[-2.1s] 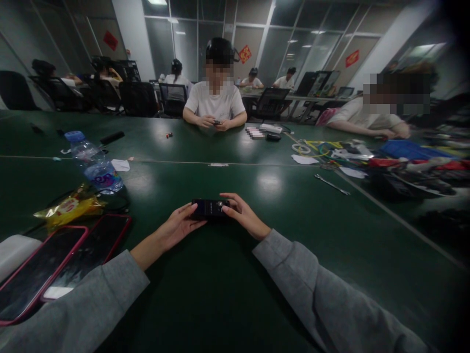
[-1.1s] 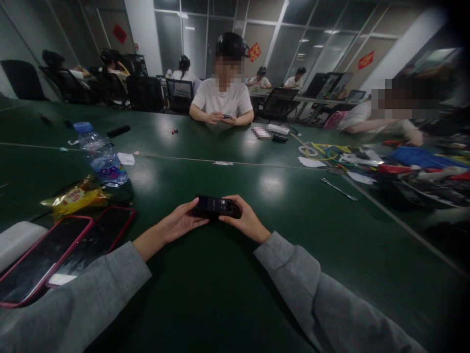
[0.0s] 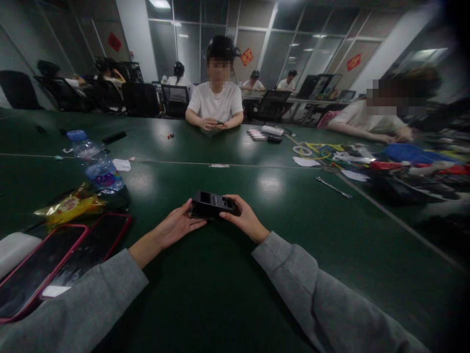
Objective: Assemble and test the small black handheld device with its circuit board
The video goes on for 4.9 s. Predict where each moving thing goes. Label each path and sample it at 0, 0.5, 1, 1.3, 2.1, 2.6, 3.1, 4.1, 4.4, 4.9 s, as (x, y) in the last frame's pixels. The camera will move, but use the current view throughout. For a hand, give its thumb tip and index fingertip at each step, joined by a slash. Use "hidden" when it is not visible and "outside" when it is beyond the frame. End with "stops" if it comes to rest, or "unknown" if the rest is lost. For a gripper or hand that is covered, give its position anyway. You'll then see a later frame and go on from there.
black device front cover: (216, 204) (224, 193) (221, 196) (221, 196) (217, 199) stops
left hand: (193, 200)/(203, 202) (201, 211)/(200, 200) (206, 222)/(205, 207) (204, 222)/(202, 206) (205, 220)/(198, 205) (206, 225)/(194, 194) unknown
right hand: (221, 214)/(223, 198) (231, 200)/(231, 191) (227, 206)/(230, 192) (227, 205)/(229, 191) (230, 213)/(224, 189) (222, 220)/(228, 188) (218, 226)/(222, 192) (219, 224)/(221, 192) (219, 226)/(220, 193) (238, 200)/(249, 177)

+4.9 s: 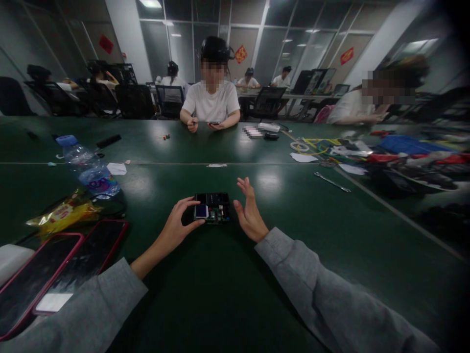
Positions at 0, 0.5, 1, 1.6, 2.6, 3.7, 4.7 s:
black device front cover: (212, 199) (212, 199) (215, 198) (216, 196) (223, 195) (209, 203) (210, 211)
right hand: (236, 201)/(247, 177) (231, 199)/(222, 192) (229, 202)/(225, 192) (229, 202)/(226, 192) (231, 202)/(231, 188) (223, 212)/(221, 195) (218, 219)/(216, 198)

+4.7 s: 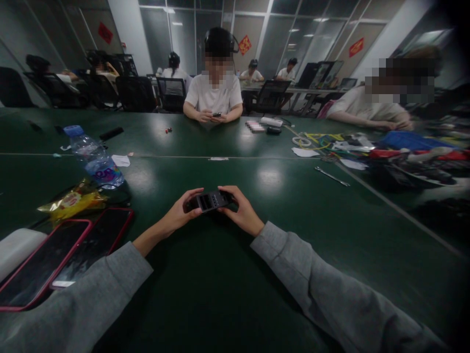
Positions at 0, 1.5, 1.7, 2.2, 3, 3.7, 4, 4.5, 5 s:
left hand: (203, 208)/(204, 190) (197, 197)/(202, 195) (197, 196)/(202, 195) stops
right hand: (220, 209)/(219, 189) (227, 197)/(220, 189) (228, 197)/(220, 191) (229, 197)/(223, 189) (230, 197)/(225, 190) (220, 209)/(225, 181) (218, 213)/(219, 192) (219, 208)/(235, 177) (218, 208)/(241, 175)

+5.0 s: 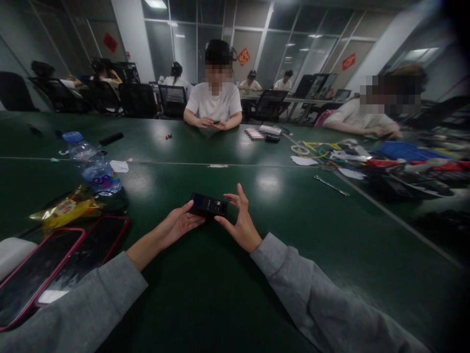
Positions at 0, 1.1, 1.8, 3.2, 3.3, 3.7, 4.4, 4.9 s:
black device front cover: (209, 207) (211, 210) (211, 209) (216, 203) (216, 201) (230, 190) (225, 198) (224, 198)
right hand: (217, 218)/(241, 185) (216, 221)/(216, 200) (217, 219)/(215, 199) (220, 215)/(222, 195) (222, 213)/(225, 193) (233, 200)/(240, 184) (229, 206)/(231, 190) (229, 205)/(231, 190)

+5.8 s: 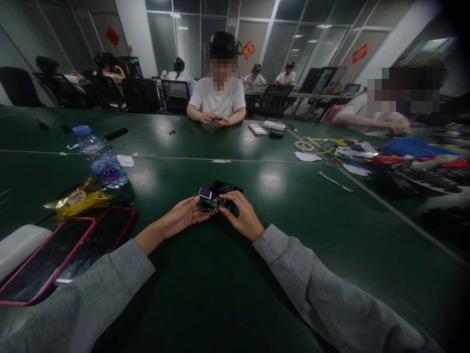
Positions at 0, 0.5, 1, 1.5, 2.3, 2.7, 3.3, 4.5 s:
black device front cover: (226, 188) (226, 188) (226, 188) (227, 191) (220, 195) (222, 195) (219, 202) (213, 204)
left hand: (200, 198)/(208, 197) (206, 213)/(206, 197) (210, 213)/(209, 199) (208, 216)/(207, 202) (209, 216)/(208, 199) (210, 213)/(208, 199) (204, 210)/(206, 197) (201, 206)/(204, 194)
right hand: (223, 209)/(220, 197) (224, 208)/(220, 197) (224, 211)/(218, 199) (236, 195)/(236, 184) (227, 207)/(229, 187) (227, 206)/(230, 186) (224, 211)/(225, 192) (229, 201)/(223, 193)

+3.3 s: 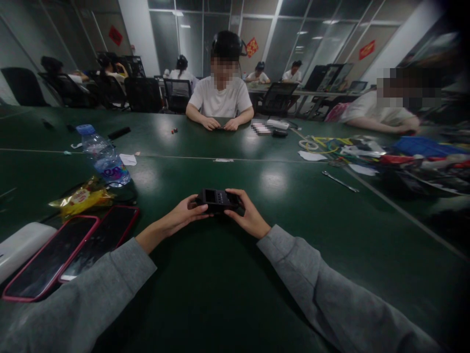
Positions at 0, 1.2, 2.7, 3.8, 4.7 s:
left hand: (206, 209)/(208, 196) (204, 206)/(207, 193) (203, 198)/(204, 192) (203, 199)/(206, 195) (200, 197)/(206, 195)
right hand: (227, 211)/(227, 191) (231, 200)/(225, 192) (235, 196)/(232, 192) (236, 197)/(231, 192) (228, 205)/(228, 194)

